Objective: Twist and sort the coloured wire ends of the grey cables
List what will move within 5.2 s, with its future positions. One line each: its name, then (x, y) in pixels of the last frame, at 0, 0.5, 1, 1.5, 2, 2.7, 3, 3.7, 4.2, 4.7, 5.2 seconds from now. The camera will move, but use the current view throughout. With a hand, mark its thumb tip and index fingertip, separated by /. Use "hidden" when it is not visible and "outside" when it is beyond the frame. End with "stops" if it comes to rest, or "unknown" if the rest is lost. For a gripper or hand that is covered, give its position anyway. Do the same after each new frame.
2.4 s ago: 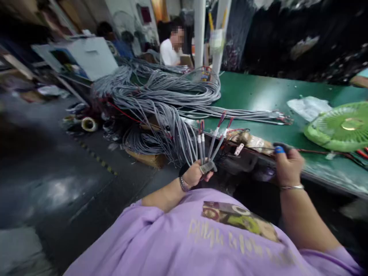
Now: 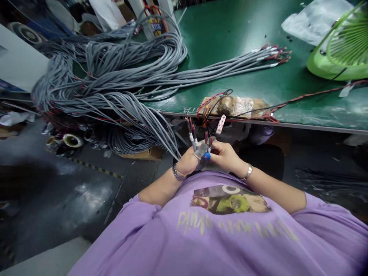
bunch of grey cables with coloured wire ends: (199, 146) (187, 147) (141, 155) (199, 145) (198, 147) (196, 147) (196, 146) (200, 148) (196, 147) stops
left hand: (206, 146)/(215, 142) (196, 139)/(204, 135) (155, 146)/(164, 147) (211, 144)/(214, 142) (211, 147)/(211, 155) (210, 145)/(209, 153) (212, 145)/(208, 154) (215, 150)/(213, 158) (211, 147)/(208, 156) (211, 147)/(207, 155) (208, 145)/(206, 153)

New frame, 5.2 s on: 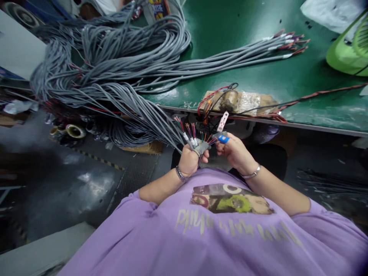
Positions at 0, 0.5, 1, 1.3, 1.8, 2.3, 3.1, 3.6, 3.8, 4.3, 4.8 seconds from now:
bunch of grey cables with coloured wire ends: (194, 143) (196, 145) (195, 144) (198, 145) (198, 146) (195, 144) (206, 135) (207, 137) stops
left hand: (208, 142)/(205, 151) (211, 145)/(208, 154) (210, 146)/(206, 153) (212, 147)/(208, 154) (213, 147)/(209, 155) (209, 143)/(206, 151) (223, 141)/(216, 147) (225, 142)/(217, 148) (225, 142)/(218, 147) (225, 146)/(218, 152) (223, 140)/(216, 149)
right hand: (217, 138)/(218, 140) (212, 142)/(214, 143) (218, 133)/(215, 141) (210, 142)/(214, 145) (208, 144)/(214, 145) (214, 138)/(219, 142) (233, 112)/(226, 126) (229, 107)/(217, 119) (230, 107)/(218, 120) (236, 107)/(219, 123) (229, 111)/(219, 122)

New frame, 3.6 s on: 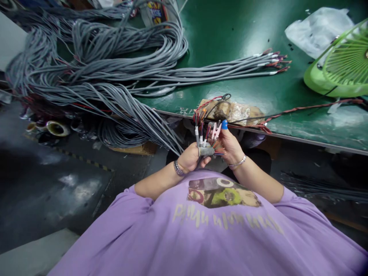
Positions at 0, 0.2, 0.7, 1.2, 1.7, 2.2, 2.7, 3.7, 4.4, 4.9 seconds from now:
bunch of grey cables with coloured wire ends: (202, 143) (202, 144) (201, 146) (201, 144) (200, 145) (199, 144) (199, 144) (196, 144) stops
left hand: (218, 149)/(211, 154) (218, 149)/(211, 153) (218, 153)/(211, 157) (216, 147)/(209, 154) (216, 148)/(210, 155) (215, 148)/(208, 154) (216, 148)/(210, 154) (212, 145)/(206, 151) (211, 147)/(205, 153) (210, 143)/(207, 151)

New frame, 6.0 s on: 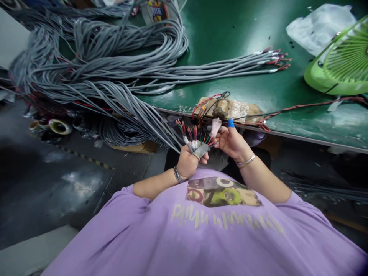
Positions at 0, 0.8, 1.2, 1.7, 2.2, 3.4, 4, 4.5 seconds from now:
bunch of grey cables with coloured wire ends: (194, 145) (197, 143) (194, 145) (201, 150) (196, 147) (193, 147) (189, 147) (190, 147)
left hand: (208, 145)/(206, 152) (209, 143)/(206, 149) (209, 145)/(205, 153) (218, 154)/(210, 159) (211, 148)/(208, 154) (208, 148)/(207, 154) (204, 146)/(203, 150) (204, 147)/(203, 150)
right hand: (227, 115)/(213, 131) (221, 113)/(212, 125) (227, 117)/(211, 133) (213, 146)/(214, 147) (216, 146)/(215, 145) (205, 144)/(208, 144) stops

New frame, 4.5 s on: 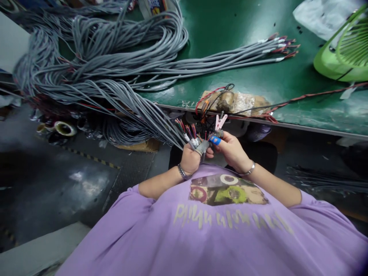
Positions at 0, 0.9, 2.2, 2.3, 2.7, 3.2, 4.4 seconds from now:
bunch of grey cables with coloured wire ends: (194, 143) (194, 142) (195, 143) (195, 143) (196, 139) (202, 137) (200, 137)
left hand: (209, 142)/(207, 145) (209, 140)/(208, 143) (210, 142)/(207, 147) (208, 141)/(206, 146) (212, 140)/(208, 145) (218, 138)/(213, 145) (215, 137)/(211, 142)
right hand: (210, 139)/(213, 140) (210, 136)/(216, 142) (210, 140)/(213, 142) (213, 138)/(215, 142) (231, 110)/(217, 126) (227, 106)/(217, 121) (229, 110)/(220, 124)

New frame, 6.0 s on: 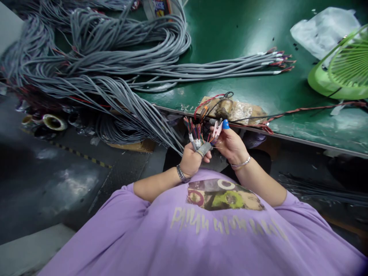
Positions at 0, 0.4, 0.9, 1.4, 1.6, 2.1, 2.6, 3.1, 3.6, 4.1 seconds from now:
bunch of grey cables with coloured wire ends: (197, 143) (198, 144) (196, 146) (201, 152) (203, 153) (201, 153) (198, 151) (192, 147) (196, 143) (197, 142)
left hand: (211, 143)/(208, 148) (213, 144)/(209, 150) (211, 146)/(208, 151) (218, 155)/(209, 160) (219, 159)/(210, 162) (218, 158)/(211, 162) (213, 154)/(209, 160) (207, 146)/(203, 152) (214, 145)/(209, 150) (215, 144)/(210, 149)
right hand: (223, 115)/(215, 126) (223, 116)/(216, 126) (229, 118)/(216, 129) (214, 146)/(216, 147) (212, 149)/(214, 148) (224, 143)/(219, 146) (211, 151)/(212, 151) (208, 145)/(211, 147) (225, 123)/(218, 133) (226, 114)/(215, 127)

